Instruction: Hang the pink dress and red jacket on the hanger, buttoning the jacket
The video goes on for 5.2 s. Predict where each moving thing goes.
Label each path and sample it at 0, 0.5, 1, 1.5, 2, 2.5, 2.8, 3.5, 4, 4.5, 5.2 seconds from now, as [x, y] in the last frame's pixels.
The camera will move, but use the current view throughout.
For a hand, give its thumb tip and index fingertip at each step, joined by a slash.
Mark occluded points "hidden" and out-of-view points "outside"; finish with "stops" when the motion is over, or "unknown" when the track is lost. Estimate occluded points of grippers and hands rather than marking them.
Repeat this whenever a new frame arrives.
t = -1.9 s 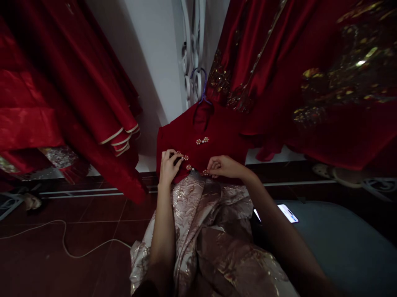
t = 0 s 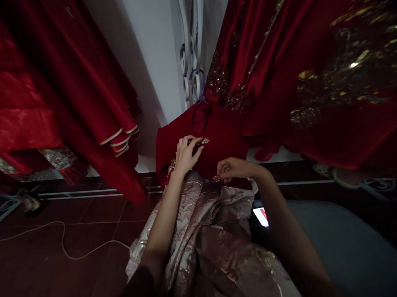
red jacket with flower buttons: [205, 147] [207, 146] [210, 146] [204, 144] [206, 124] [203, 124] [202, 123] [194, 134] [168, 171] stops
pink brocade dress: [203, 231] [203, 231] [203, 231] [203, 231] [203, 231] [203, 231] [203, 231] [201, 221] [203, 217] [202, 218] [205, 221]
left hand: [202, 149]/[201, 141] [204, 146]/[203, 142] [207, 143]/[206, 143] [194, 138]/[196, 128] [166, 137]/[168, 123] [162, 134]/[166, 129] [160, 133]/[164, 127] [161, 134]/[166, 138] [166, 146]/[166, 141] [173, 134]/[175, 133] [196, 143]/[195, 144]
right hand: [218, 179]/[219, 179] [247, 181]/[244, 178] [238, 177]/[231, 174] [202, 127]/[206, 123] [233, 121]/[240, 123] [219, 128]/[219, 119] [225, 124]/[227, 117] [248, 115]/[243, 124] [258, 116]/[253, 114] [258, 117]/[253, 114] [246, 133]/[241, 135]

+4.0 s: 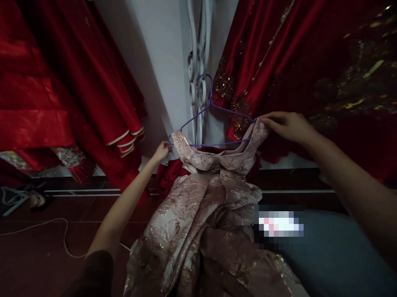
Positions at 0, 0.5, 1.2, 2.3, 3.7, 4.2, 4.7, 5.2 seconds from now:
red jacket with flower buttons: [170, 175] [170, 175] [170, 175] [170, 175] [170, 175] [170, 175] [176, 174] [170, 157]
left hand: [170, 148]/[170, 143] [178, 137]/[180, 136] [201, 146]/[199, 147] [218, 160]/[215, 162] [164, 140]/[167, 142] [171, 137]/[176, 141] [174, 166]/[170, 166] [179, 121]/[175, 123]
right hand: [262, 122]/[258, 119] [263, 123]/[258, 119] [250, 139]/[246, 140] [267, 117]/[264, 115] [249, 111]/[250, 118] [245, 115]/[244, 123] [245, 116]/[244, 124] [247, 118]/[251, 126]

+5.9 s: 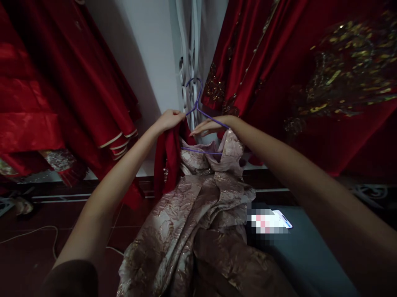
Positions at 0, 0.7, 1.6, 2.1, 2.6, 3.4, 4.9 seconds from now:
red jacket with flower buttons: [169, 157] [165, 152] [188, 139] [191, 143] [193, 145] stops
left hand: [183, 116]/[180, 123] [176, 125]/[178, 125] [181, 128]/[181, 124] [187, 130]/[187, 124] [194, 154]/[195, 150] [196, 159]/[196, 156] [196, 167]/[200, 157]
right hand: [195, 133]/[193, 137] [195, 138]/[188, 135] [256, 123]/[259, 119] [211, 143]/[216, 141] [201, 157]/[200, 150] [203, 155]/[199, 152] [229, 155]/[220, 146]

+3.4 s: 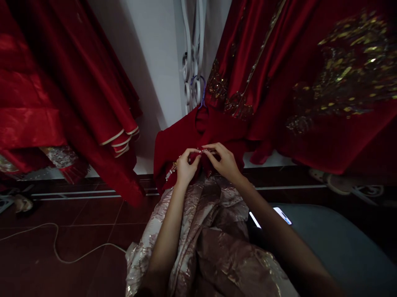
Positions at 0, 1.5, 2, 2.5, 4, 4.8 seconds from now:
left hand: [200, 157]/[200, 153] [199, 165]/[204, 155] [209, 177]/[213, 161] [180, 160]/[180, 161] [181, 162]/[182, 159] [193, 171]/[193, 166]
right hand: [207, 153]/[203, 149] [233, 153]/[224, 144] [221, 165]/[225, 161] [198, 168]/[198, 163] [187, 158]/[186, 156] [213, 183]/[215, 189]

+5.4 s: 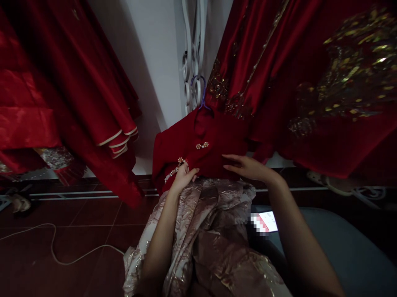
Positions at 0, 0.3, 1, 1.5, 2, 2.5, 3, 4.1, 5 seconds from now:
left hand: [201, 169]/[200, 164] [201, 171]/[197, 160] [206, 172]/[199, 178] [196, 165]/[195, 165] [186, 166]/[186, 166] [185, 177]/[186, 174] [183, 177]/[184, 173] [185, 179]/[184, 179] [188, 181]/[182, 174]
right hand: [225, 168]/[220, 157] [215, 165]/[215, 151] [205, 182]/[206, 174] [204, 174]/[203, 169] [203, 169]/[207, 167] [197, 169]/[199, 168] [189, 177]/[190, 172] [188, 176]/[186, 172] [198, 170]/[195, 170]

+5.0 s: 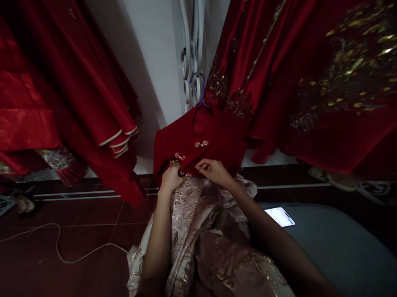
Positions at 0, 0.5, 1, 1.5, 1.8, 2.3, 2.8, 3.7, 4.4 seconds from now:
red jacket with flower buttons: [200, 146] [200, 146] [200, 146] [200, 146] [200, 146] [200, 147] [202, 148] [207, 148] [206, 154]
left hand: [189, 179]/[183, 173] [186, 178]/[184, 172] [187, 178]/[184, 174] [191, 172]/[186, 165] [178, 158]/[181, 159] [183, 160]/[184, 161] [196, 149]/[195, 149] [207, 148]/[207, 146] [206, 146]/[207, 143]
right hand: [198, 169]/[196, 168] [197, 172]/[195, 172] [191, 178]/[191, 175] [194, 177]/[194, 174] [198, 182]/[197, 180] [204, 188]/[203, 186] [214, 191]/[211, 189] [227, 194]/[224, 193] [199, 122]/[202, 120]

